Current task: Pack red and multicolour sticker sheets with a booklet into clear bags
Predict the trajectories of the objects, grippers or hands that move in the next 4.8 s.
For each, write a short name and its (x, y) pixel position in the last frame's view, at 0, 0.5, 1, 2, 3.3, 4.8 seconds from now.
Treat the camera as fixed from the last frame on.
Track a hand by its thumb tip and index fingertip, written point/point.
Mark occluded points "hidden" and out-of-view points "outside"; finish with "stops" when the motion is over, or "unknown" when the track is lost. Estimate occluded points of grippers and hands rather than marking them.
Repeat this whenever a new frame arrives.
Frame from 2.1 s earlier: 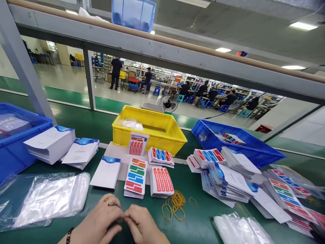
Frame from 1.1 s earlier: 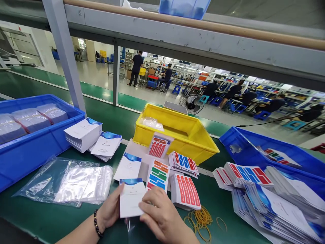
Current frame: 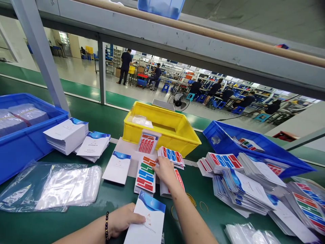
clear plastic bag: (160, 227) (160, 227) (160, 227) (160, 227) hidden (134, 237)
white and blue booklet: (146, 220) (146, 221) (143, 218) (142, 225) (149, 240) hidden
multicolour sticker sheet: (146, 174) (146, 174) (157, 179) (141, 201) hidden hidden
red sticker sheet: (179, 180) (179, 180) (179, 180) (177, 180) (144, 217) (134, 239)
left hand: (148, 222)/(153, 222) (148, 222)/(153, 223) (143, 195)/(151, 204) (143, 193)/(144, 198) (148, 209)/(152, 211) (144, 204)/(144, 200)
right hand: (155, 167)/(156, 162) (154, 166)/(156, 163) (169, 166)/(166, 172) (185, 178)/(185, 178) (155, 196)/(155, 195) (147, 214)/(144, 214)

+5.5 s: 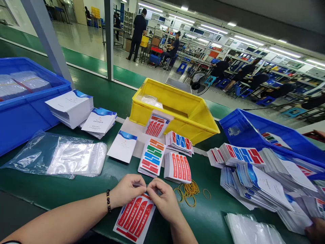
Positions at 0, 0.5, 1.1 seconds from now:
left hand: (146, 189)/(145, 192) (111, 163)/(113, 166) (96, 163)/(91, 172)
right hand: (149, 187)/(148, 193) (162, 183)/(160, 182) (155, 190)/(150, 192)

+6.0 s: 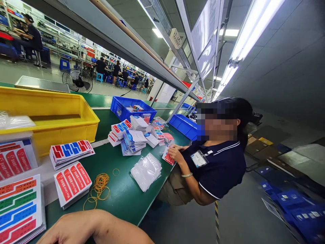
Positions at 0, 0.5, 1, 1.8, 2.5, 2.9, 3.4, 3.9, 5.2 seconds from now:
multicolour sticker sheet: (18, 210) (18, 210) (18, 210) (18, 210) (11, 209) (16, 183) outside outside outside
red sticker sheet: (73, 181) (73, 181) (73, 181) (73, 181) (73, 181) (73, 181) (73, 181) (75, 185) (71, 187)

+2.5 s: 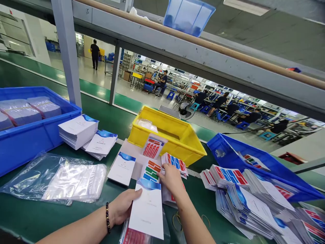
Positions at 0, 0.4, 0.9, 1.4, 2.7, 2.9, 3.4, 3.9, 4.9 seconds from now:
clear plastic bag: (157, 229) (169, 229) (169, 229) (169, 229) (169, 229) (169, 229) (169, 229) (169, 229) hidden
white and blue booklet: (147, 207) (147, 215) (143, 226) (158, 230) (155, 225) (156, 224) (156, 225) (156, 220) (158, 231)
multicolour sticker sheet: (152, 171) (165, 162) (148, 214) (148, 211) (145, 208) (146, 207) (144, 208) (145, 205) hidden
red sticker sheet: (178, 187) (178, 187) (178, 187) (176, 188) (177, 188) (175, 186) (178, 190) (183, 192) (147, 214)
left hand: (146, 190)/(152, 199) (147, 197)/(154, 208) (150, 193)/(154, 205) (152, 197)/(153, 205) (150, 193)/(150, 199) (150, 192)/(150, 198) (148, 194)/(149, 199) (147, 189)/(150, 197) (152, 204)/(154, 208)
right hand: (159, 172)/(159, 169) (179, 164)/(176, 169) (158, 195)/(162, 202) (182, 187)/(185, 192) (178, 187)/(183, 190) (169, 191)/(176, 189) (178, 194)/(182, 192) (193, 190)/(189, 191) (162, 196)/(162, 202)

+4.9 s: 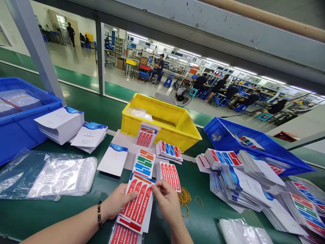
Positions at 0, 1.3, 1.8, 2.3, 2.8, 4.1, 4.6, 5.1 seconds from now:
clear plastic bag: hidden (142, 199) (132, 220) (132, 220) (130, 221) (126, 223) stops
red sticker sheet: (137, 203) (141, 198) (130, 223) (130, 223) (129, 223) (128, 220) stops
clear plastic bag: hidden hidden hidden hidden hidden (131, 214) (133, 207) (135, 206)
left hand: (140, 193)/(145, 196) (140, 198)/(137, 203) (140, 194)/(137, 192) (138, 193)/(132, 198) (139, 195)/(133, 200) (130, 194)/(126, 203) (140, 186)/(133, 194) (141, 191)/(133, 195)
right hand: (152, 185)/(153, 189) (153, 184)/(153, 174) (144, 197)/(141, 189) (143, 196)/(140, 199) (139, 197)/(136, 200) (134, 196)/(132, 179) (134, 197)/(130, 188) (140, 195)/(135, 192)

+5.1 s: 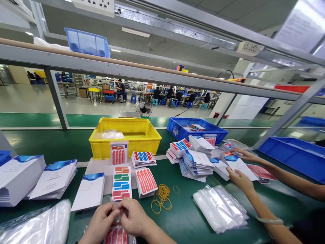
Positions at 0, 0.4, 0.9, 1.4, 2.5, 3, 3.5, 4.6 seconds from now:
clear plastic bag: (118, 225) (125, 221) (119, 220) (112, 236) (131, 224) stops
white and blue booklet: (89, 190) (89, 190) (89, 190) (89, 190) (121, 209) (121, 219) (130, 243) (131, 238)
multicolour sticker sheet: (121, 183) (121, 183) (121, 183) (121, 183) (122, 177) (120, 179) (117, 220) (117, 217)
left hand: (122, 207)/(116, 217) (124, 212)/(115, 223) (114, 213)/(116, 207) (117, 238)/outside (111, 204)/(119, 200) (114, 213)/(121, 206) (114, 199)/(123, 206) (118, 202)/(121, 208)
right hand: (124, 214)/(118, 214) (126, 200)/(125, 204) (124, 213)/(120, 214) (108, 201)/(104, 204) (129, 175)/(129, 171) (128, 173)/(130, 174) (127, 191)/(127, 194) (145, 184)/(149, 184)

